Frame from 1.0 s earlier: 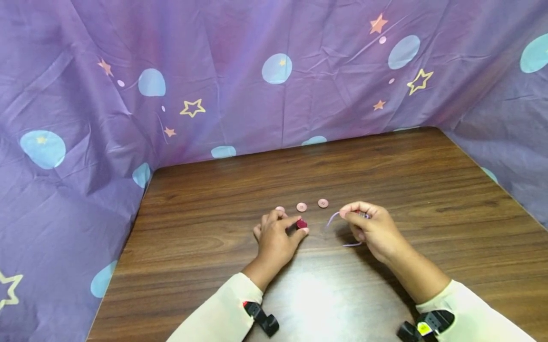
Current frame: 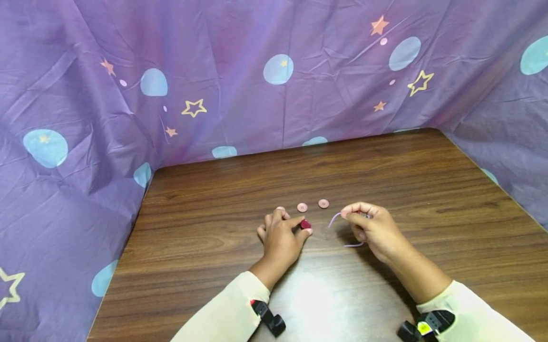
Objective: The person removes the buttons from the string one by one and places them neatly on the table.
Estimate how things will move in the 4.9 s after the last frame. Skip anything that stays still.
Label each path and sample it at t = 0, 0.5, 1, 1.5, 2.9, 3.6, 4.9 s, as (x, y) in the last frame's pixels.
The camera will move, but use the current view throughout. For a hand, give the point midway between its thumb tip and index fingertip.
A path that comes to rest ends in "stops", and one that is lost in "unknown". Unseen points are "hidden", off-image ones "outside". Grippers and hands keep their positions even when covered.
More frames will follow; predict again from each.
right hand: (348, 215) (349, 214) (349, 213) (356, 206) (354, 205) (350, 211) (344, 215)

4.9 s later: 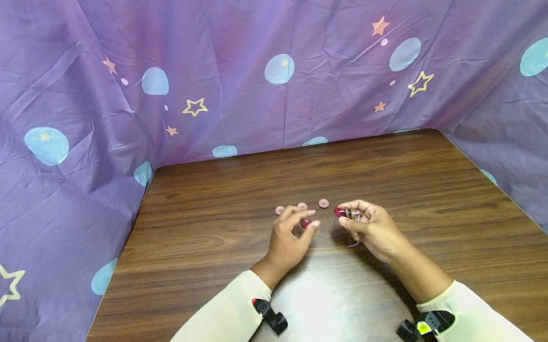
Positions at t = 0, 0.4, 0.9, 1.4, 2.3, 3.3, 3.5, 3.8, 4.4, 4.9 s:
dark red button: (340, 212) (337, 214) (333, 217) (329, 221) (324, 228) stops
purple string with buttons: (355, 215) (353, 216) (351, 218) (348, 221) (345, 227) (346, 226) (347, 226) (349, 225) (351, 224) (354, 221)
left hand: (324, 216) (325, 218) (329, 221) stops
right hand: (344, 215) (343, 215) (340, 218) (338, 221) (334, 228) (339, 224) (338, 223) (338, 224) (338, 223) (341, 219)

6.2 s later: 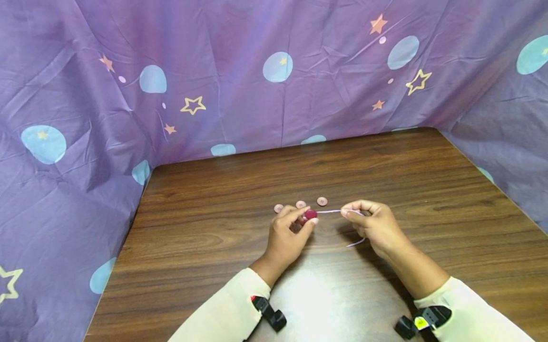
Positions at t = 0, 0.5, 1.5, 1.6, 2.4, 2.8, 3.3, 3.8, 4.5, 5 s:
dark red button: (311, 216) (311, 217) (321, 219) (322, 219) (322, 218) (323, 218) (325, 219) stops
purple string with buttons: (357, 213) (357, 213) (372, 208) (372, 207) (373, 206) (378, 205) (381, 205) (382, 209) (381, 207) (378, 207)
left hand: (320, 214) (321, 215) (330, 217) (331, 218) (330, 217) (331, 217) stops
right hand: (348, 211) (347, 211) (360, 206) (362, 205) (364, 204) (370, 200) (374, 199) (379, 196) (386, 191) (378, 192)

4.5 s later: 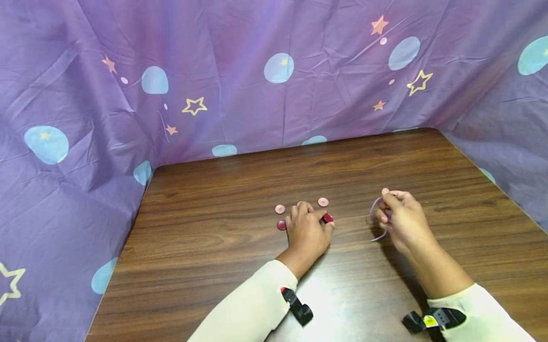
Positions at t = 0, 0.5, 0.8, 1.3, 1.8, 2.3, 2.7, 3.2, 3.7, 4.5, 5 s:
left hand: (337, 217) (336, 216) (336, 216) (336, 216) (336, 216) (336, 216) (337, 216) (334, 216) (337, 216) (334, 213) (324, 212)
right hand: (386, 192) (379, 192) (378, 193) (376, 194) (385, 193) (381, 194) (378, 194) (376, 196) (378, 196) (373, 197) (370, 197)

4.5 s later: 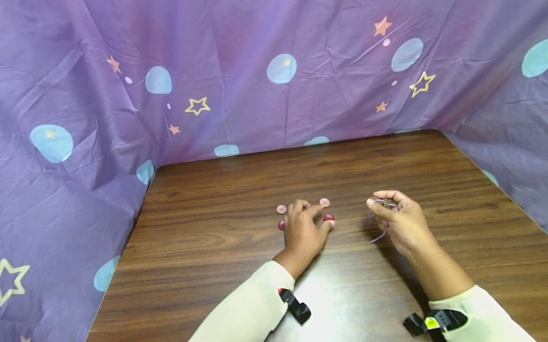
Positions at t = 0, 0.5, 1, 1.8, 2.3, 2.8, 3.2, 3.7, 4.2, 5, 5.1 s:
brown button: hidden hidden (358, 207) (342, 213) (326, 220) (317, 222) (307, 224) (303, 234) (300, 239) stops
purple string with buttons: (384, 204) (382, 206) (372, 208) (358, 215) (344, 222) (334, 222) (326, 225) (323, 232) stops
left hand: (336, 214) (325, 212) (311, 215) (300, 224) (302, 227) (304, 227) (307, 230) (311, 235) stops
right hand: (375, 198) (371, 198) (362, 203) (348, 211) (334, 220) (325, 221) (317, 225) (314, 233) (312, 237) stops

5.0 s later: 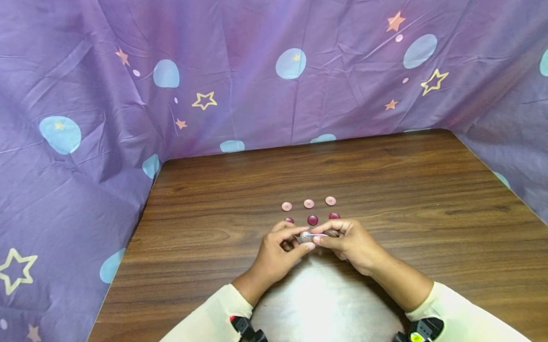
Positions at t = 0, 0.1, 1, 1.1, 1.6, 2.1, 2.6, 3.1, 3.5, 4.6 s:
brown button: (306, 237) (306, 237) (303, 235) (303, 235) (302, 235) (301, 234) (299, 233) (296, 232) (293, 231) (292, 239)
purple string with buttons: (327, 235) (327, 234) (334, 229) (336, 229) (343, 226) (347, 224) (353, 220) (362, 217) (369, 217) (371, 217)
left hand: (318, 237) (318, 237) (315, 235) (314, 235) (314, 235) (313, 233) (311, 232) (308, 231) (304, 230) (303, 238)
right hand: (319, 236) (319, 236) (326, 231) (326, 230) (329, 229) (333, 226) (338, 221) (344, 216) (353, 215) (356, 215)

